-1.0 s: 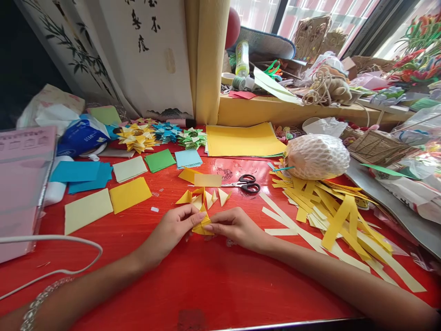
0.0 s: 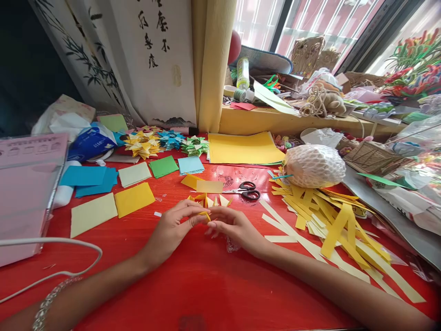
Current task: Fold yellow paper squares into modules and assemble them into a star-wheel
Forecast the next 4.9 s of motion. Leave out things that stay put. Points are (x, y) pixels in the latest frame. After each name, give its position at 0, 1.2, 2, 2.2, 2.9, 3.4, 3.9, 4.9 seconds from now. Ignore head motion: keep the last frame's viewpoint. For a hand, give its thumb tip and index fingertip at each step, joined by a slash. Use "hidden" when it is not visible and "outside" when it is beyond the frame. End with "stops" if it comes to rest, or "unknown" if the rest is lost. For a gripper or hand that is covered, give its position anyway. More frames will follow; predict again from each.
bright yellow origami module: (205, 216) (204, 229) (203, 225) (205, 221) (206, 215) (207, 217) (205, 230) (205, 221)
left hand: (204, 216)/(210, 214) (208, 219)/(205, 230) (207, 223)/(203, 234) (204, 218)/(204, 228) (200, 208)/(195, 223) (201, 212)/(205, 214) (210, 227)/(204, 238) (202, 213)/(206, 221)
right hand: (211, 222)/(204, 218) (208, 229)/(211, 241) (206, 235)/(211, 247) (207, 231)/(213, 242) (211, 221)/(211, 236) (210, 224)/(214, 238) (207, 235)/(214, 246) (210, 226)/(214, 240)

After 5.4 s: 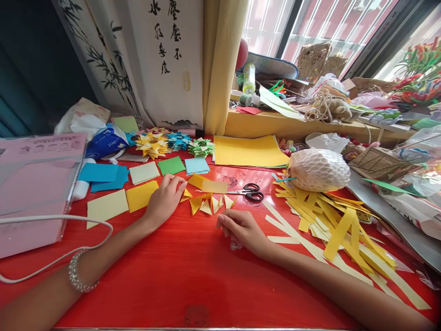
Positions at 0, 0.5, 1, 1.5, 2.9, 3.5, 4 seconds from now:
pale yellow paper square: (215, 187) (213, 187) (212, 195) (223, 238) (221, 238) (221, 242) (222, 241)
left hand: (186, 184)/(186, 186) (185, 182)/(186, 184) (207, 209)/(206, 215) (212, 227)/(210, 238) (208, 230)/(221, 222) (209, 240)/(224, 233) (212, 237)/(224, 229)
right hand: (220, 216)/(220, 231) (217, 184)/(217, 183) (222, 206)/(228, 216) (219, 246)/(218, 229) (227, 216)/(220, 228) stops

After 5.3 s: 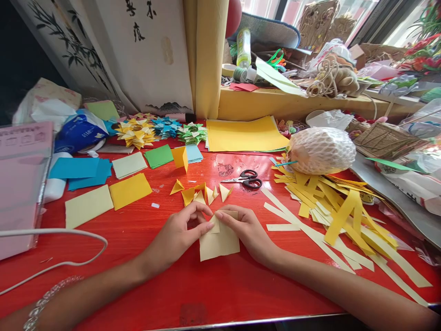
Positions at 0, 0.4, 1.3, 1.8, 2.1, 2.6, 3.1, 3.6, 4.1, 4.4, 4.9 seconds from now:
pale yellow paper square: (219, 238) (214, 231) (216, 228) (215, 227) (216, 229) (215, 231) (213, 232) (215, 232) (216, 233) (216, 243) (214, 247)
left hand: (213, 221)/(211, 216) (210, 214)/(210, 216) (211, 216)/(208, 213) (206, 210)/(212, 214) (205, 210)/(213, 214) (203, 209)/(207, 219) (203, 208)/(207, 217) (204, 205)/(203, 221) (205, 213)/(205, 220) (206, 221)/(209, 223) (206, 223)/(208, 227)
right hand: (219, 212)/(216, 223) (214, 225)/(213, 206) (214, 220)/(213, 201) (218, 210)/(211, 215) (220, 210)/(212, 220) (222, 213)/(210, 214) (222, 214)/(209, 214) (222, 214)/(211, 216) (223, 209)/(217, 209) (213, 221)/(211, 229) (212, 224)/(220, 236)

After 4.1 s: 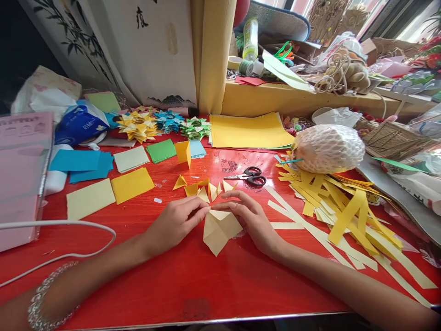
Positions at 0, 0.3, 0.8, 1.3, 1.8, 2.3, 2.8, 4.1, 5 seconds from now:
pale yellow paper square: (220, 230) (220, 239) (218, 243) (214, 244) (205, 211) (222, 220) (224, 214) (221, 224) (217, 227)
left hand: (209, 209)/(209, 216) (210, 217)/(213, 220) (210, 219)/(212, 223) (209, 219)/(210, 223) (196, 190)/(194, 199) (209, 205)/(209, 213) (214, 212)/(211, 221) (213, 208)/(207, 226) (211, 205)/(209, 217)
right hand: (228, 205)/(221, 205) (217, 217)/(215, 226) (216, 221)/(224, 232) (216, 225)/(236, 233) (221, 215)/(213, 217) (223, 210)/(225, 220) (220, 215)/(216, 205) (230, 212)/(217, 206) (226, 218)/(213, 219)

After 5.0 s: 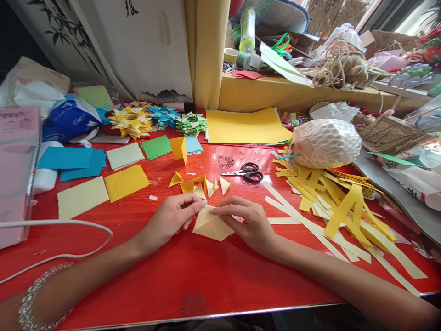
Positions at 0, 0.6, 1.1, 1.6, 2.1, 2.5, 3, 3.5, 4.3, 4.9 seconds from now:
pale yellow paper square: (214, 223) (214, 231) (212, 232) (206, 200) (216, 202) (213, 206) (213, 216) (215, 217) (216, 218) (213, 220)
left hand: (207, 201)/(205, 213) (208, 211)/(208, 220) (209, 210)/(208, 221) (194, 186)/(191, 199) (211, 209)/(208, 214) (209, 206)/(203, 213) (207, 205)/(210, 197) (205, 205)/(212, 199) (203, 203)/(212, 200) (208, 205)/(209, 208)
right hand: (222, 214)/(209, 216) (213, 214)/(215, 229) (213, 215)/(215, 228) (229, 191)/(228, 199) (217, 207)/(217, 216) (218, 207)/(218, 217) (221, 202)/(215, 204) (224, 201)/(217, 200) (225, 204)/(212, 200) (221, 202)/(211, 200)

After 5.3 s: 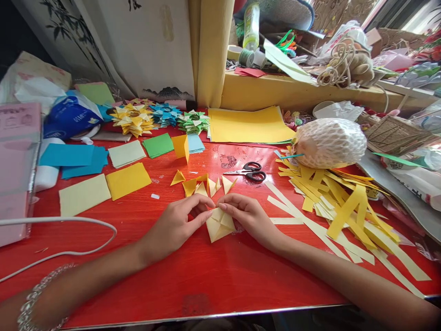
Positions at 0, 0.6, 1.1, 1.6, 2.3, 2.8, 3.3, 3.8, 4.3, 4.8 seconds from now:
pale yellow paper square: (220, 223) (219, 215) (215, 229) (218, 213) (217, 211) (216, 207) (219, 204) (212, 222) (215, 207) (215, 206)
left hand: (214, 212)/(216, 209) (212, 208)/(208, 211) (214, 212)/(210, 219) (216, 212)/(214, 215) (210, 203)/(210, 204) (203, 203)/(211, 206) (203, 212)/(221, 204) (211, 209)/(211, 213) (202, 218)/(217, 213) (212, 207)/(209, 206)
right hand: (222, 205)/(217, 210) (221, 204)/(218, 213) (216, 217)/(225, 229) (222, 204)/(222, 214) (221, 206)/(218, 210) (226, 200)/(222, 202) (225, 200)/(215, 183) (216, 217)/(210, 189) (221, 208)/(215, 220) (221, 206)/(216, 216)

